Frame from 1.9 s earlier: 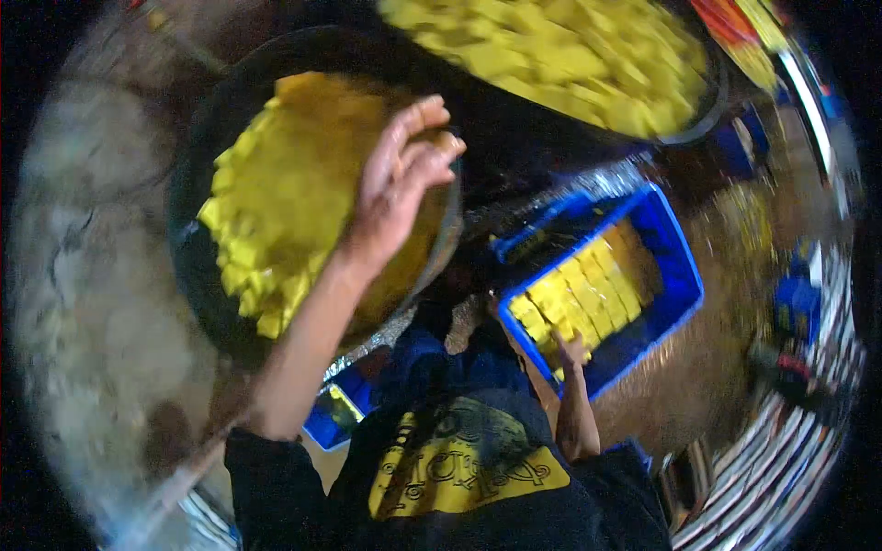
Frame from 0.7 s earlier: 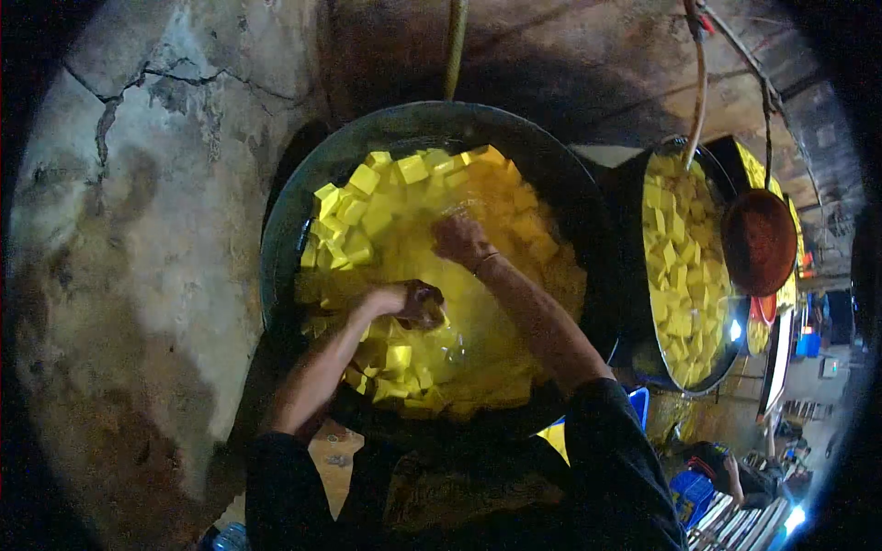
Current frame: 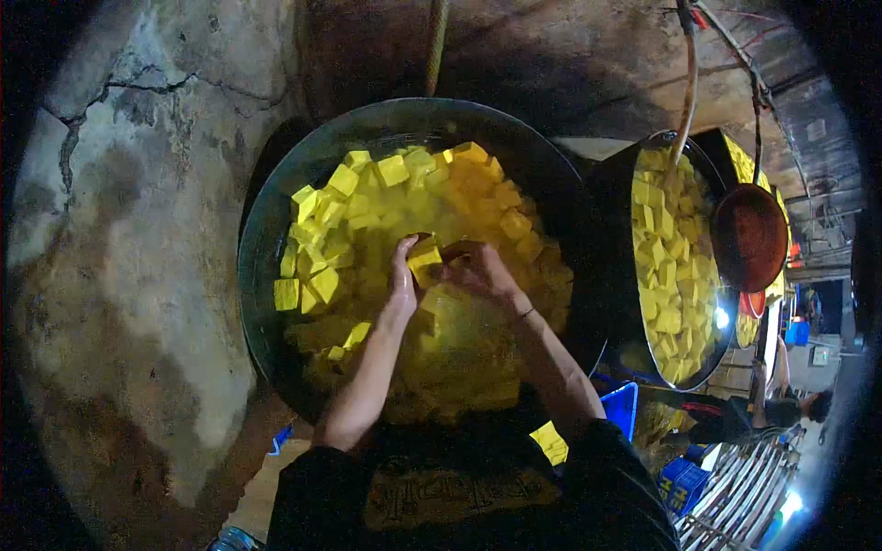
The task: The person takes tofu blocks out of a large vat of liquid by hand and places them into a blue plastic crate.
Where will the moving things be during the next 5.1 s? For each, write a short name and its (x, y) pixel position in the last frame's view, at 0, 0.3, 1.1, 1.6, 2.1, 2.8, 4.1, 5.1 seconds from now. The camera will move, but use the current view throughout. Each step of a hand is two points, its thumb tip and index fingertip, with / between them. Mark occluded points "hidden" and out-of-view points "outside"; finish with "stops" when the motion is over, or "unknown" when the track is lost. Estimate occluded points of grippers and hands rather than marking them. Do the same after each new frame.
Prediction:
stack of yellow tofu blocks: (425, 258) (442, 267) (349, 235) (376, 244) (498, 288) (582, 439) hidden hidden
left hand: (407, 238)/(415, 237) (423, 245)/(442, 241) (317, 230)/(338, 207) (347, 238)/(368, 223) (472, 260)/(501, 251) (675, 403)/(667, 380) (415, 352)/(422, 343) (411, 258)/(419, 251)
right hand: (449, 275)/(446, 252) (444, 258)/(447, 239) (393, 295)/(402, 278) (436, 282)/(431, 263) (497, 308)/(535, 258) (593, 438)/(583, 430) (498, 370)/(496, 361) (504, 258)/(488, 236)

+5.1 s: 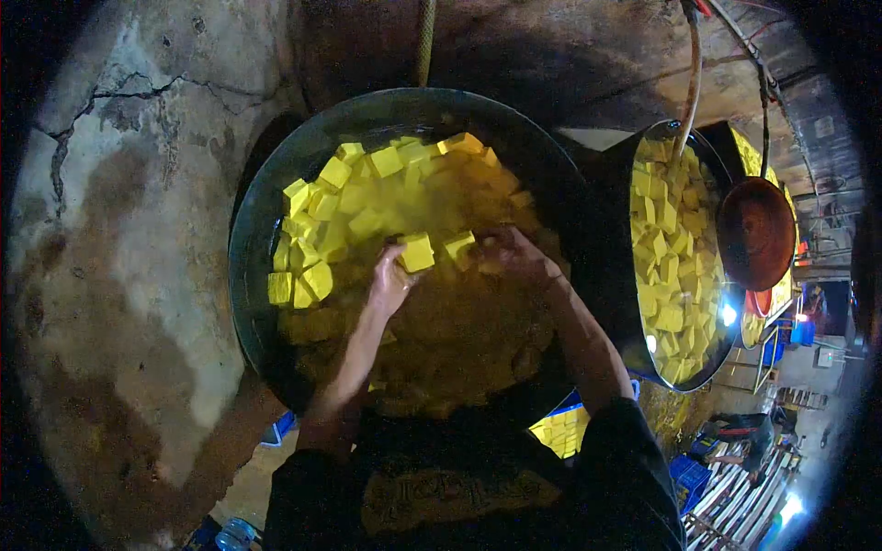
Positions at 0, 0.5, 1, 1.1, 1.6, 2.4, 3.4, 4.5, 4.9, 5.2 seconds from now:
stack of yellow tofu blocks: (415, 252) (425, 256) (301, 227) (285, 225) (268, 246) (399, 248) (590, 461) hidden hidden hidden
left hand: (403, 250)/(412, 244) (408, 237)/(421, 230) (271, 234)/(289, 209) (256, 233)/(274, 208) (241, 257)/(253, 227) (372, 228)/(391, 221) (630, 425)/(615, 404) (444, 368)/(447, 353) (430, 335)/(431, 317) (424, 279)/(424, 260)
right hand: (493, 250)/(479, 228) (425, 257)/(432, 236) (359, 234)/(356, 215) (361, 235)/(357, 220) (337, 239)/(345, 233) (418, 271)/(420, 248) (593, 461)/(587, 450) (528, 363)/(524, 347) (500, 333)/(492, 314) (481, 263)/(480, 240)

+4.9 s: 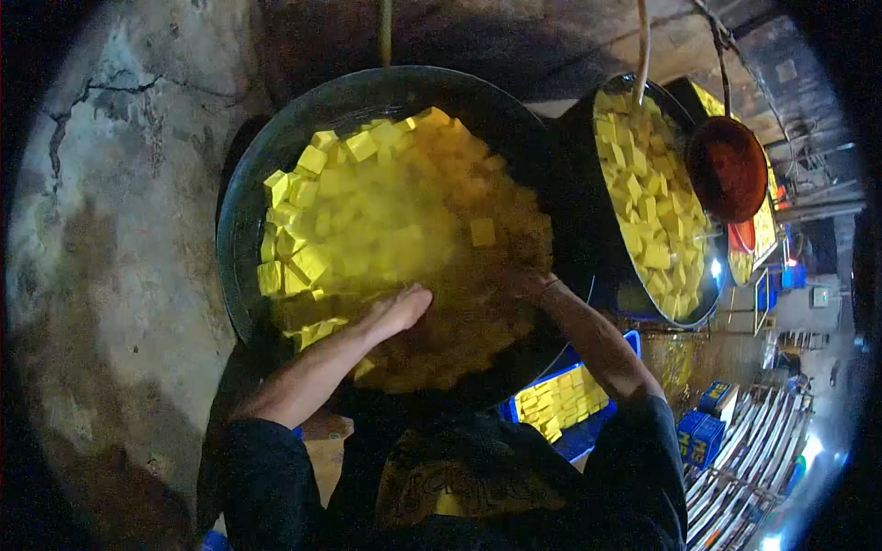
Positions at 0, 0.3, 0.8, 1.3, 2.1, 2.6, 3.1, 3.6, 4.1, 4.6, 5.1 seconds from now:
stack of yellow tofu blocks: hidden hidden (407, 224) (426, 221) (334, 203) (346, 215) (446, 224) (674, 379) hidden hidden hidden
left hand: (424, 302)/(422, 287) (410, 250)/(408, 233) (414, 225)/(408, 210) (406, 205)/(422, 197) (300, 200)/(324, 178) (316, 215)/(338, 193) (422, 199)/(445, 189) (676, 311)/(654, 290) (660, 280)/(656, 254) (468, 314)/(459, 286) (438, 336)/(434, 320)
right hand: (492, 293)/(482, 276) (463, 229)/(459, 207) (461, 212)/(449, 197) (429, 212)/(427, 192) (432, 255)/(424, 230) (409, 260)/(410, 242) (441, 239)/(447, 197) (676, 384)/(664, 344) (550, 366)/(562, 375) (608, 353)/(616, 349) (481, 289)/(477, 268)

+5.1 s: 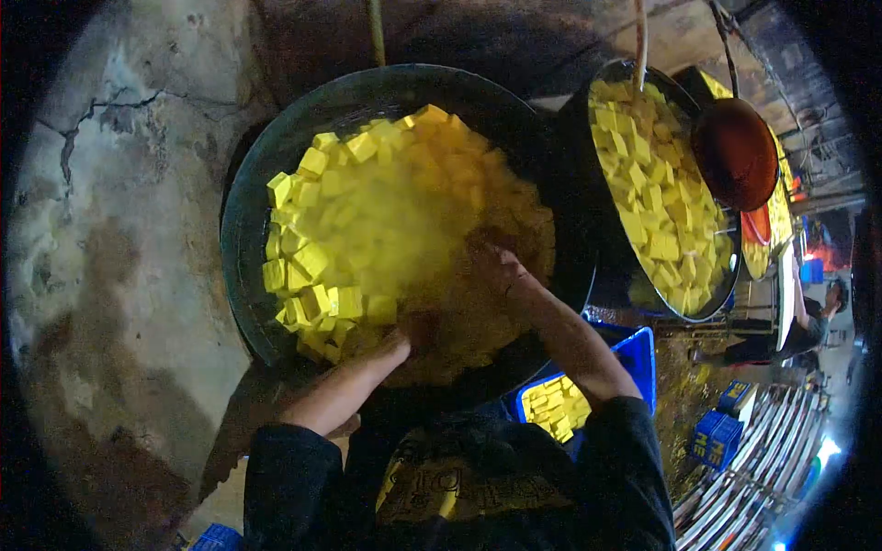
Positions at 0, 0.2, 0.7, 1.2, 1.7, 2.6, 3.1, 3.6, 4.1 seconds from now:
stack of yellow tofu blocks: hidden hidden hidden (397, 207) (409, 206) (347, 214) (388, 205) (503, 238) (626, 411)
left hand: (439, 332)/(436, 316) (435, 305)/(429, 295) (435, 216)/(421, 210) (396, 205)/(392, 193) (388, 204)/(404, 195) (323, 211)/(335, 191) (365, 196)/(381, 187) (488, 195)/(515, 192) (656, 370)/(630, 354)
right hand: (482, 284)/(478, 263) (474, 272)/(470, 249) (424, 189)/(425, 166) (451, 170)/(442, 166) (408, 214)/(413, 189) (368, 162)/(370, 151) (408, 206)/(410, 191) (505, 255)/(532, 180) (634, 415)/(628, 400)

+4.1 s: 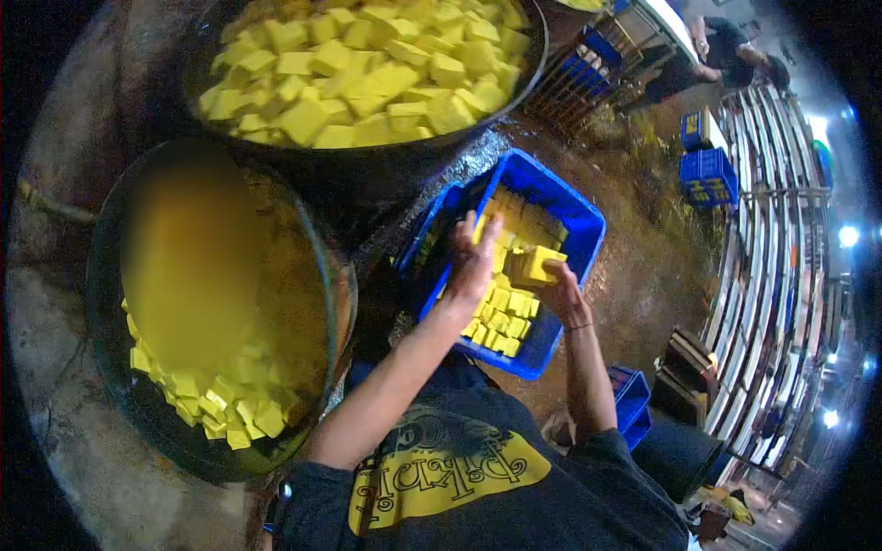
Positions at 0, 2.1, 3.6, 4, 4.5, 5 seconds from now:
stack of yellow tofu blocks: hidden hidden (171, 337) (169, 343) (160, 335) (159, 298)
left hand: (493, 217)/(468, 214) (213, 345)/(206, 334) (161, 350)/(158, 328) (163, 363)/(158, 343) (166, 350)/(164, 324) (151, 297)/(153, 269)
right hand: (548, 264)/(531, 252) (158, 285)/(155, 268) (158, 305)/(147, 295) (160, 289)/(159, 275) (140, 329)/(146, 321) (162, 324)/(129, 261)

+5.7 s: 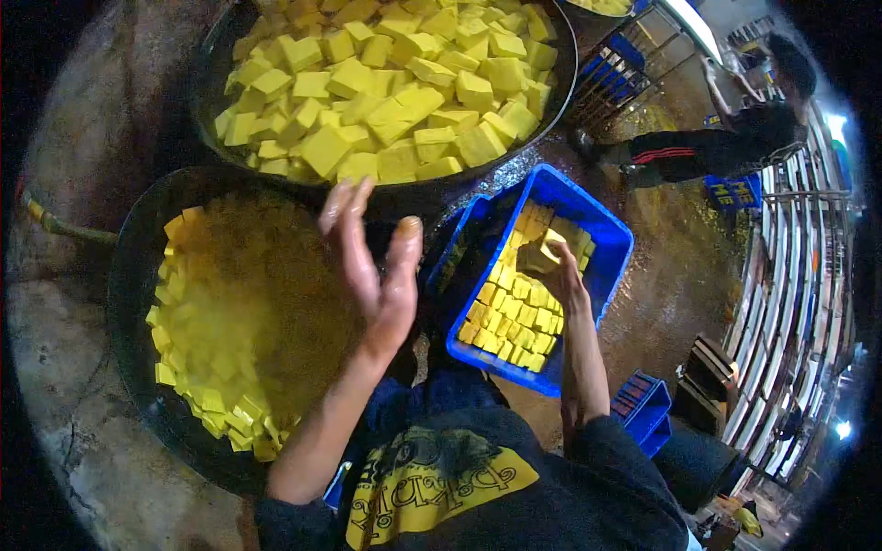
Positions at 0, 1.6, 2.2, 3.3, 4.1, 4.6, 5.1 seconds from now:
stack of yellow tofu blocks: hidden hidden hidden (196, 341) (201, 342) (191, 328) (403, 325)
left hand: (407, 224)/(369, 184) (259, 333)/(249, 309) (193, 317)/(196, 303) (187, 351)/(188, 331) (193, 361)/(192, 342) (185, 324)/(186, 303) (365, 203)/(373, 189)
right hand: (557, 242)/(539, 238) (271, 319)/(259, 305) (196, 263)/(197, 255) (182, 296)/(171, 284) (181, 299)/(176, 286) (172, 351)/(164, 319) (410, 375)/(365, 261)

